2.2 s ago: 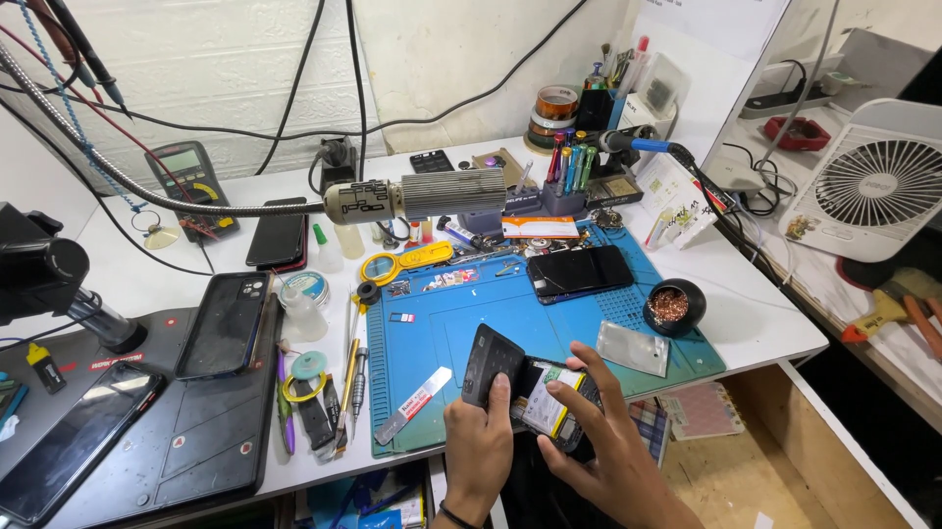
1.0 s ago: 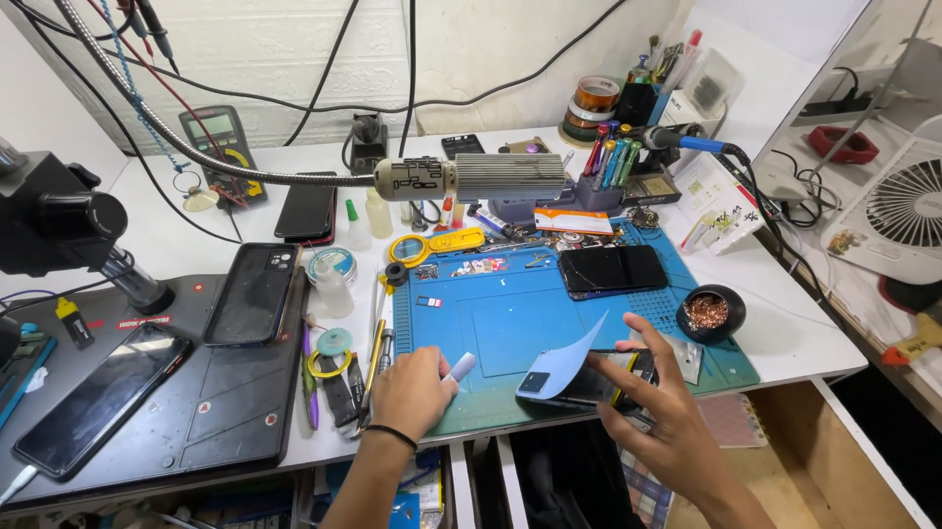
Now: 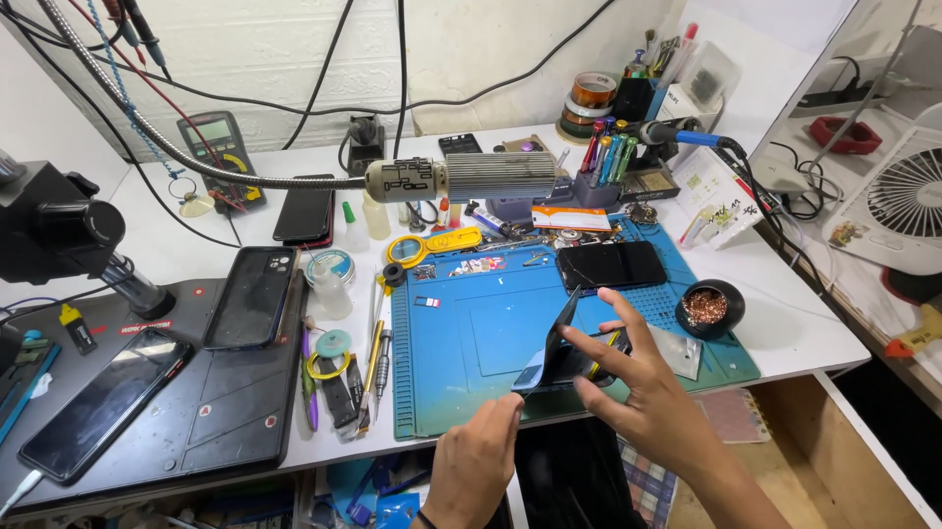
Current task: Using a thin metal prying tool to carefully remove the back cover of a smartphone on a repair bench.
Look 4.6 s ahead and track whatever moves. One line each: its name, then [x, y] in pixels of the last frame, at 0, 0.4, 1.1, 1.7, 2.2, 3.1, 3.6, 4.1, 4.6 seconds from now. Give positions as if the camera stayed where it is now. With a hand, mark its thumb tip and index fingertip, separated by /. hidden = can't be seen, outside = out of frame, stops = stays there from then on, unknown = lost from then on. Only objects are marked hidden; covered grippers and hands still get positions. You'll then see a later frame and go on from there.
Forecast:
light blue smartphone with loose back cover: [573, 357] [566, 356] [560, 353] [556, 353] [548, 349] [546, 350] [544, 345] stops
thin flat metal prying tool with red label: [520, 395] [521, 396] [513, 411] [515, 405] [510, 406] [478, 435] [511, 401] [484, 429] [513, 399]
left hand: [518, 414]/[518, 408] [518, 414]/[511, 423] [508, 423]/[497, 442] [498, 423]/[494, 438] [511, 417]/[505, 431] [481, 436]/[474, 443] [511, 411]/[503, 429] [478, 444]/[474, 443] [511, 410]/[502, 424]
right hand: [579, 382]/[560, 333] [572, 386]/[553, 340] [565, 381]/[544, 330] [560, 383]/[539, 332] [556, 378]/[532, 328] [553, 379]/[526, 326] [553, 377]/[529, 326] [550, 373]/[525, 321] [549, 371]/[523, 321]

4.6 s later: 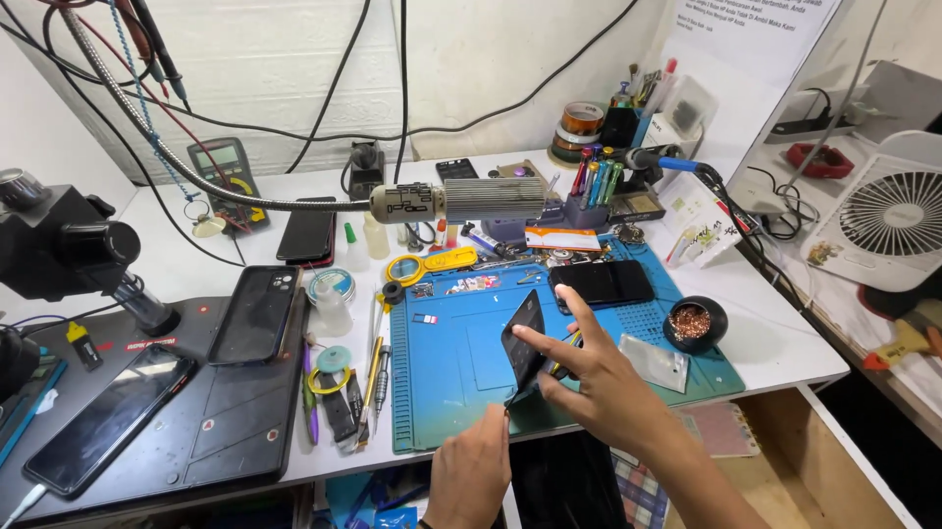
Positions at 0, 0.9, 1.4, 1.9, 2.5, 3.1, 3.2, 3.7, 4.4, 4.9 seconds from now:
light blue smartphone with loose back cover: [533, 353] [559, 372] [526, 437] [527, 441] [536, 398] [555, 402] [557, 396] [524, 362] [531, 364] [523, 362]
thin flat metal prying tool with red label: [508, 406] [444, 388] [422, 417] stops
left hand: [506, 421]/[498, 434] [433, 409]/[438, 368] [486, 408]/[510, 430] [542, 440]/[544, 421] [551, 400]/[535, 390] [566, 399]/[556, 374] [563, 399]/[560, 373] [508, 426]/[469, 351] [534, 378]/[518, 278] [515, 364]/[515, 275]
right hand: [542, 380]/[517, 332] [568, 404]/[546, 353] [543, 520]/[515, 506] outside/[541, 517] [606, 460]/[631, 401] [604, 407]/[649, 368] [601, 397]/[653, 354] [515, 395]/[525, 277] [531, 391]/[532, 275] [534, 388]/[514, 306]

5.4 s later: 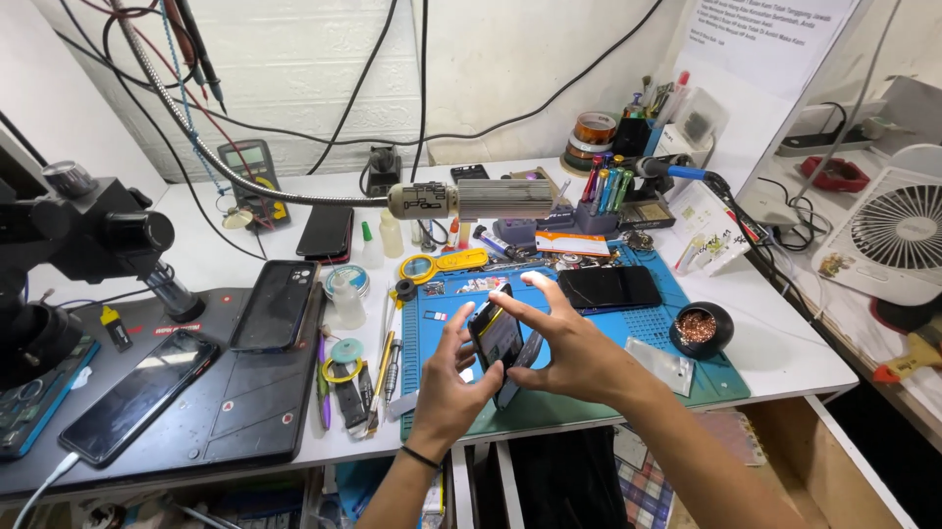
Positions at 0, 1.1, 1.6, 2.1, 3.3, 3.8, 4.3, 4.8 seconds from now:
light blue smartphone with loose back cover: [503, 348] [522, 340] [523, 339] [516, 353] stops
thin flat metal prying tool with red label: [412, 401] [412, 401] [412, 401] [447, 386] [470, 401] [484, 405] [490, 409] [482, 412]
left hand: [502, 362]/[474, 303] [516, 355]/[459, 283] [526, 338]/[478, 272] [455, 389]/[451, 346] [459, 409]/[472, 402] [480, 425]/[481, 411] [475, 433]/[476, 439] [475, 437]/[480, 415]
right hand: [509, 378]/[489, 298] [526, 376]/[531, 292] [520, 387]/[525, 302] [523, 384]/[519, 299] [530, 390]/[521, 302] stops

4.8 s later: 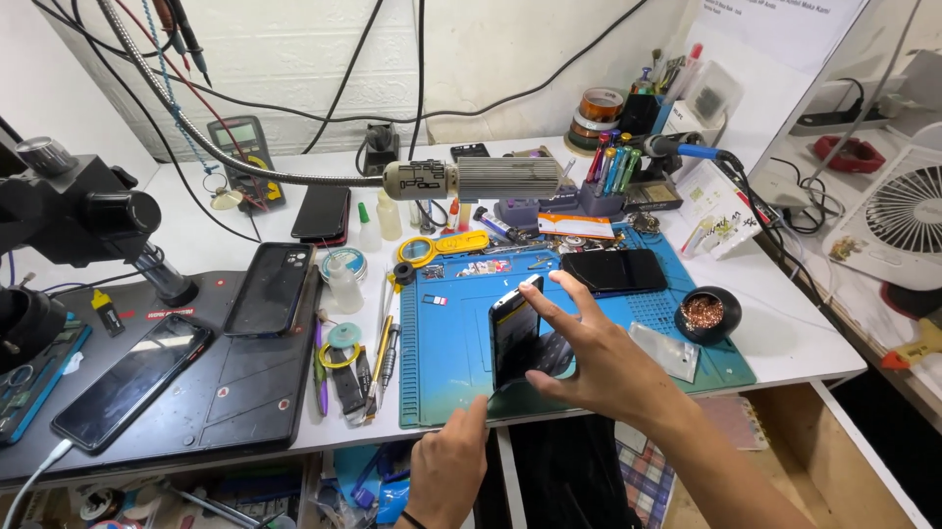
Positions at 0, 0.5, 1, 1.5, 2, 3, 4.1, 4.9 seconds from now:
light blue smartphone with loose back cover: [518, 338] [519, 337] [519, 340] [528, 340] [529, 345] [526, 385] [509, 432] [503, 429]
thin flat metal prying tool with red label: [486, 400] [469, 389] [420, 394] stops
left hand: [478, 425]/[483, 403] [468, 402]/[469, 387] [490, 376]/[470, 320] [520, 364]/[507, 310] [503, 326]/[481, 334] [538, 435]/[489, 405] [471, 421]/[473, 407] [476, 425]/[473, 408]
right hand: [531, 381]/[524, 285] [532, 380]/[522, 285] [533, 385]/[522, 288] [544, 390]/[530, 294] [542, 360]/[557, 260] [522, 415]/[515, 364] [533, 400]/[472, 431] [535, 403]/[467, 437]

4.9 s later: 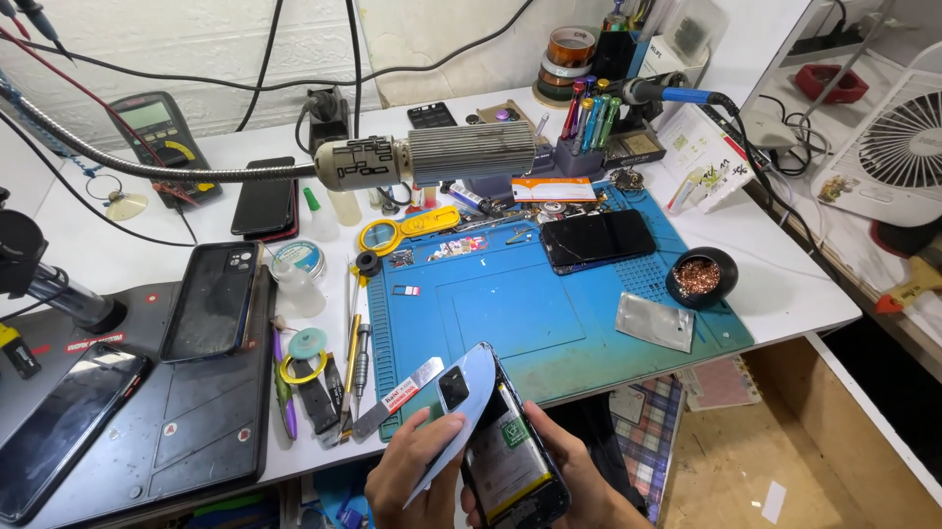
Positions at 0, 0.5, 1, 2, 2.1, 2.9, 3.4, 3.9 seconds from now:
left hand: [461, 441]/[457, 424] [464, 448]/[459, 431] [461, 448]/[457, 430] [457, 438]/[455, 419] [466, 449]/[455, 419] [499, 474]/[423, 408] [486, 449]/[479, 404] [466, 432]/[478, 397]
right hand: [526, 401]/[453, 449] [528, 404]/[460, 458] [527, 404]/[457, 455] [523, 410]/[462, 461] [525, 415]/[462, 467] [529, 425]/[479, 438] [525, 456]/[505, 411] [513, 409]/[469, 465]

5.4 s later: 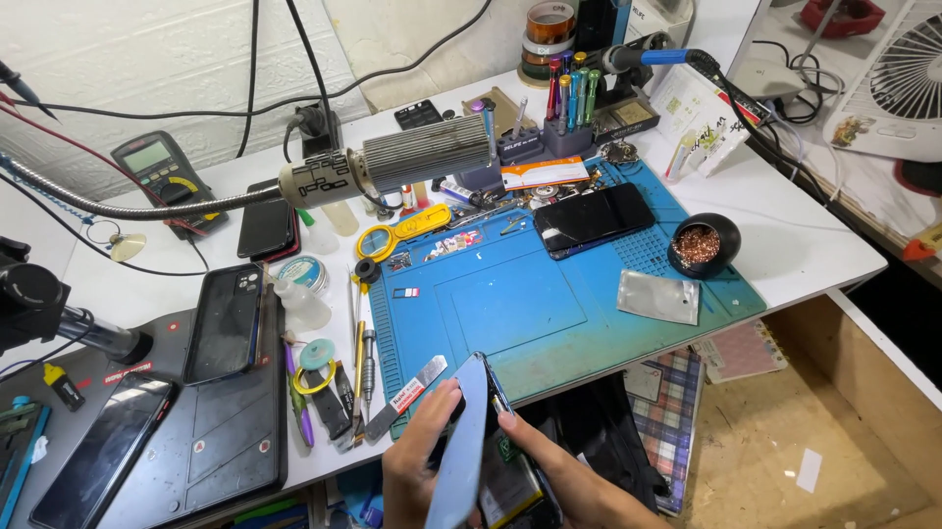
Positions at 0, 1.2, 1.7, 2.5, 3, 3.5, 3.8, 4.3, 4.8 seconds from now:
light blue smartphone with loose back cover: [483, 447] [475, 445] [479, 443] [481, 444] [480, 451] [488, 449] [515, 441] [492, 443] [485, 439]
left hand: [470, 441]/[455, 390] [472, 438]/[440, 391] [490, 498]/[453, 393] [470, 452]/[429, 386] [468, 457]/[345, 413] [467, 455]/[330, 432] [469, 462]/[315, 449] [456, 441]/[418, 398] [464, 435]/[446, 394]
right hand: [498, 407]/[453, 440] [498, 415]/[471, 417] [501, 410]/[460, 442] [506, 410]/[472, 439] outside/[524, 427] outside/[531, 428] [554, 430]/[559, 449] [538, 492]/[529, 421] [506, 405]/[470, 462]

